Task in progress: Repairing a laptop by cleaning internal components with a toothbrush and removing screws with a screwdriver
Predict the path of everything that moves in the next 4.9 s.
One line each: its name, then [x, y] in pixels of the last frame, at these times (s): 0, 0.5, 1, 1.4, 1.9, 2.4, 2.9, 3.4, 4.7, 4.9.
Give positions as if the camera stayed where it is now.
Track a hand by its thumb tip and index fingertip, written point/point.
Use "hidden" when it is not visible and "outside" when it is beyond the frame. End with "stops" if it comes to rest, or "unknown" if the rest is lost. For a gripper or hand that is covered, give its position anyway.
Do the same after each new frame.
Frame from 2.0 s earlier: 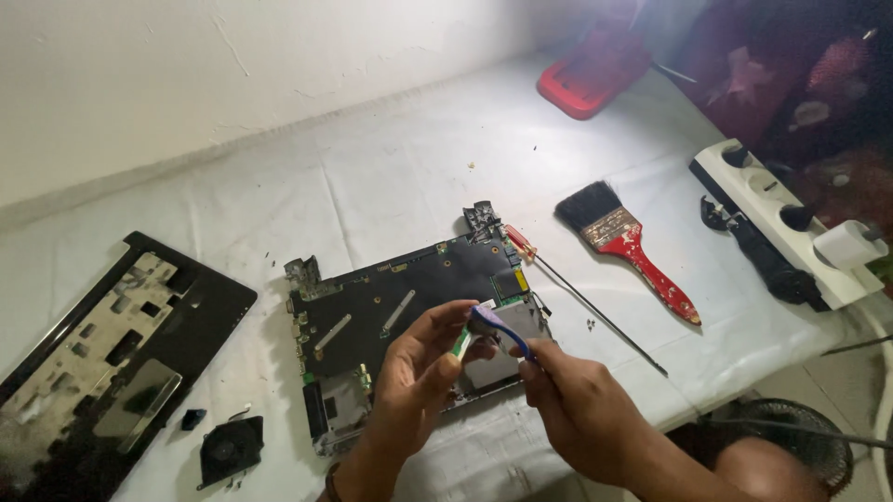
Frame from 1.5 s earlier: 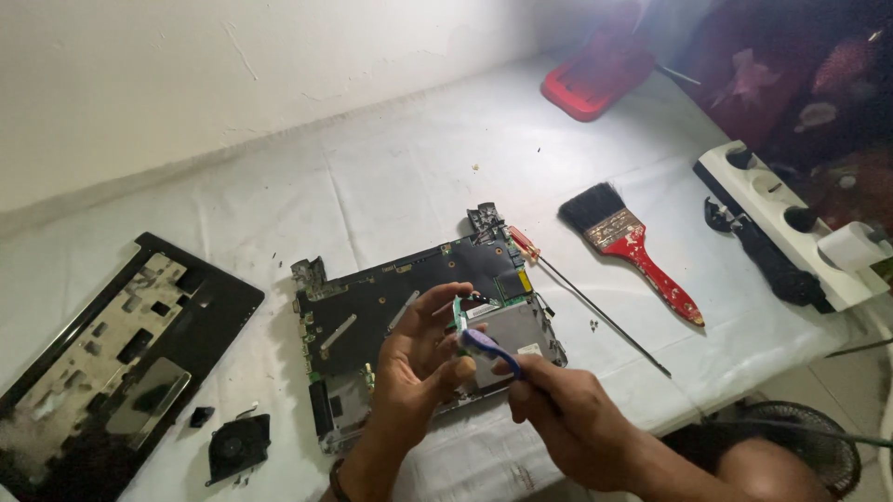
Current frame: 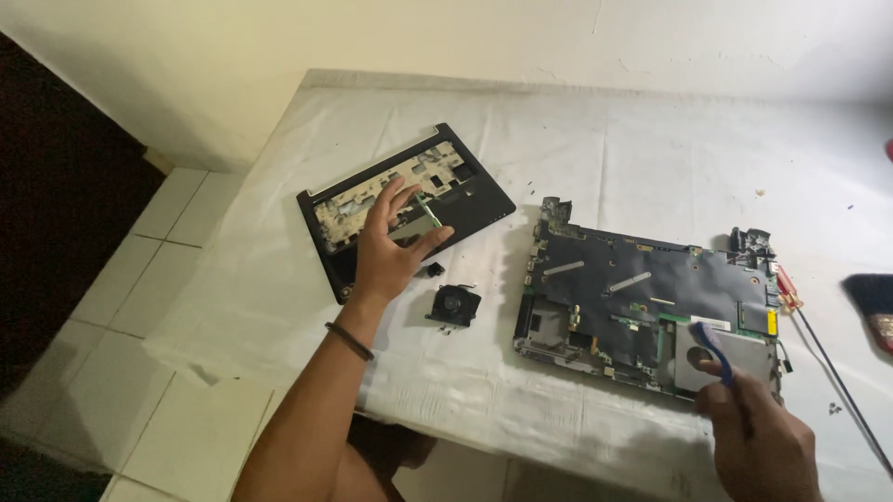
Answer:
blue toothbrush: [727, 374] [725, 375] [746, 379] outside outside outside outside outside [794, 353] [851, 345]
small green circuit board: [428, 212] [426, 234] [426, 235] [428, 237] stops
left hand: [445, 230]/[402, 175] [449, 255]/[415, 208] [450, 255]/[416, 204] [506, 272]/[480, 205] [628, 382]/[625, 311] [701, 407]/[710, 335] [699, 402]/[705, 338] [704, 406]/[710, 331] [572, 261]/[579, 236] [581, 257]/[578, 236]
right hand: [718, 389]/[707, 359] [718, 394]/[706, 364] [732, 395]/[723, 372] [856, 380]/[855, 361] [879, 385]/[884, 350] outside outside [873, 406]/[868, 377] [789, 388]/[781, 345] [842, 368]/[849, 337]

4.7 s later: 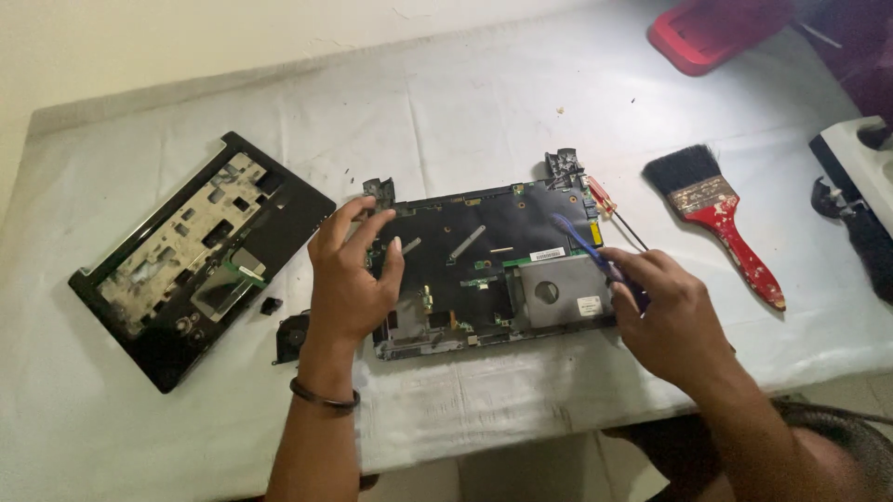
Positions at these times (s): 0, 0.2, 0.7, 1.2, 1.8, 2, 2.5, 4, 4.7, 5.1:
blue toothbrush: [603, 262] [645, 236] [690, 242] [696, 266] stops
red-handled paintbrush: [714, 216] [714, 216] [714, 216] [713, 214] [720, 139] [604, 205] [532, 273] [338, 198] [500, 285] [525, 360]
left hand: [397, 243]/[395, 214] [403, 237]/[394, 215] [392, 225]/[383, 212] [391, 225]/[382, 212] [383, 221]/[379, 214] [384, 217]/[371, 215] [373, 214]/[369, 217] [220, 230]/[221, 202] [222, 227]/[217, 197] [212, 221]/[230, 221]
right hand: [619, 287]/[603, 251] [654, 252]/[651, 222] [693, 272]/[694, 260] [728, 272]/[757, 284] [773, 193]/[799, 173] [614, 225]/[600, 212] [543, 289]/[533, 273] [341, 218]/[340, 216] [520, 325]/[506, 310] [557, 434]/[545, 406]

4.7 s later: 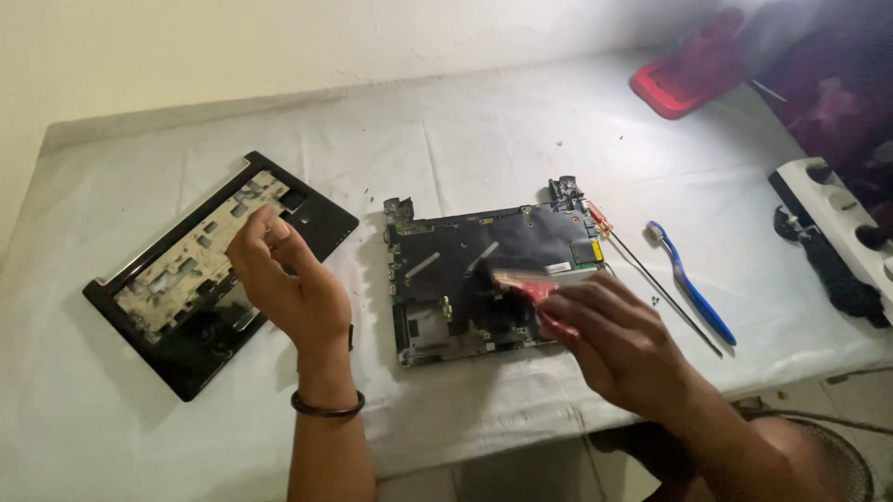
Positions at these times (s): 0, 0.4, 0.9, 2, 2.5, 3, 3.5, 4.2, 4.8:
red-handled paintbrush: [534, 289] [561, 359] [635, 383] [691, 299] [664, 328] [767, 257] [741, 242] [725, 259] [719, 259]
long red-handled screwdriver: [650, 279] [650, 279] [650, 279] [650, 279] [650, 279] [650, 279] [650, 279] [650, 279] [668, 255]
left hand: [282, 234]/[271, 208] [273, 229]/[282, 230] [272, 232]/[282, 243] [314, 232]/[317, 247] [327, 235]/[323, 239] [336, 232]/[333, 223] [341, 229]/[336, 220] [339, 235]/[343, 227] [339, 226]/[335, 217]
right hand: [555, 323]/[542, 309] [587, 424]/[574, 398] [687, 472]/[653, 427] [741, 334]/[730, 324] [736, 351]/[706, 345] [825, 324]/[820, 305] [768, 325]/[758, 278] [739, 319]/[730, 278] [678, 286]/[684, 286]

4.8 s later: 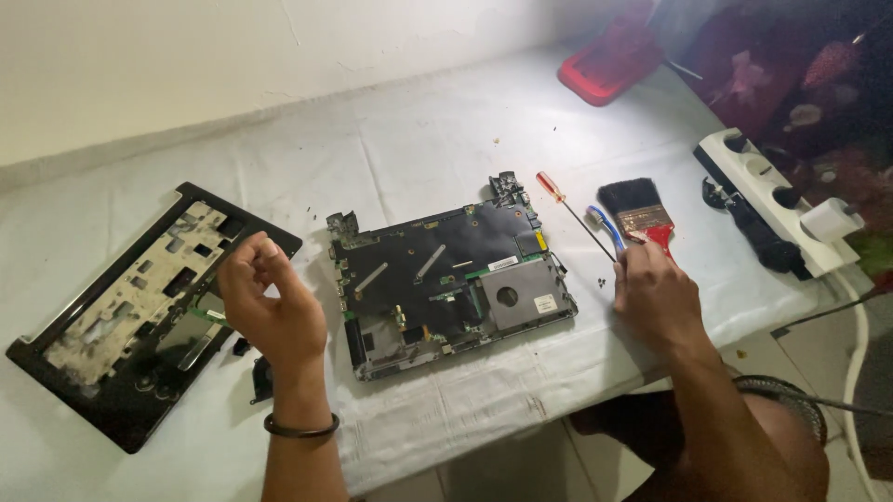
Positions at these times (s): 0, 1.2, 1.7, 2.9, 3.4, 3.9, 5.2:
long red-handled screwdriver: [596, 238] [443, 158] [428, 172] [413, 223] [406, 241] [401, 250] [403, 258]
left hand: [268, 250]/[264, 241] [460, 278]/[455, 280] [449, 304]/[444, 312] [437, 323]/[423, 334] [426, 332]/[428, 340] [411, 326]/[425, 297] [420, 265]/[422, 241]
right hand: [618, 266]/[624, 265] [449, 249]/[453, 251] [446, 265]/[446, 273] [427, 294]/[434, 309] [422, 311]/[431, 322] [412, 315]/[430, 325] [418, 334]/[451, 328]

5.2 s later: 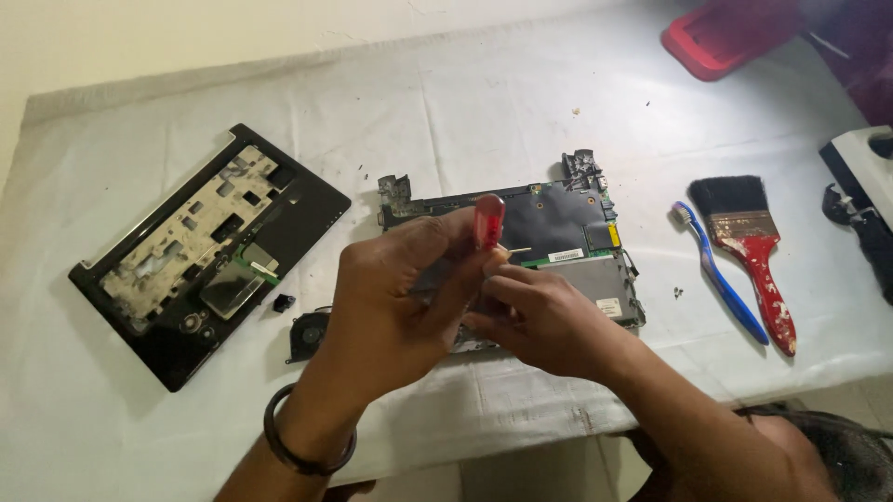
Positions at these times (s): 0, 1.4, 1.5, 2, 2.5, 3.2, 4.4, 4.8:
long red-handled screwdriver: [488, 257] [466, 272] [474, 272] [479, 269] [488, 269] [486, 256] [480, 253] [480, 245]
left hand: [491, 255]/[497, 227] [468, 281]/[473, 234] [469, 284]/[484, 240] [478, 282]/[470, 264] [502, 281]/[487, 250] [476, 265]/[490, 207] [471, 262]/[488, 224] [469, 256]/[484, 192]
right hand: [467, 321]/[504, 319] [463, 330]/[457, 303] [467, 317]/[465, 314] [476, 319]/[476, 320] [485, 316]/[499, 326] [472, 312]/[480, 318] [465, 320]/[479, 323] [465, 317]/[481, 321]

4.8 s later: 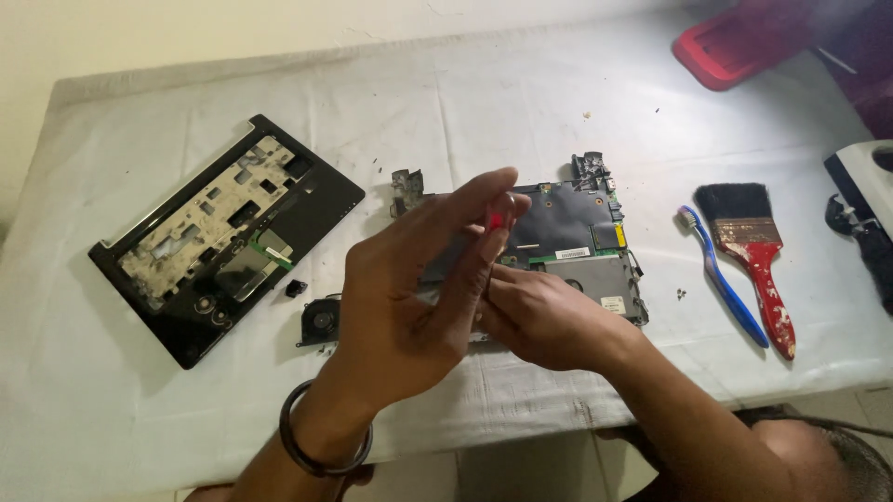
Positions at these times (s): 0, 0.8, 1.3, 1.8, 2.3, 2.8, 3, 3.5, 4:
long red-handled screwdriver: [495, 234] [499, 235] [494, 242] [448, 236] [427, 262] [420, 262] [404, 258] [184, 320] [167, 340]
left hand: [491, 236]/[508, 175] [502, 241]/[482, 148] [517, 246]/[489, 164] [492, 221]/[474, 185] [499, 239]/[394, 251] [471, 206]/[387, 243] [446, 200]/[366, 243] [41, 252]/[133, 315] outside/[22, 312]
right hand: [475, 307]/[490, 312] [473, 312]/[488, 315] [478, 316]/[493, 323] [527, 286]/[506, 269] [483, 324]/[480, 315] [484, 317]/[485, 314] [486, 318]/[493, 315] [461, 364]/[463, 361] [408, 384]/[413, 382]

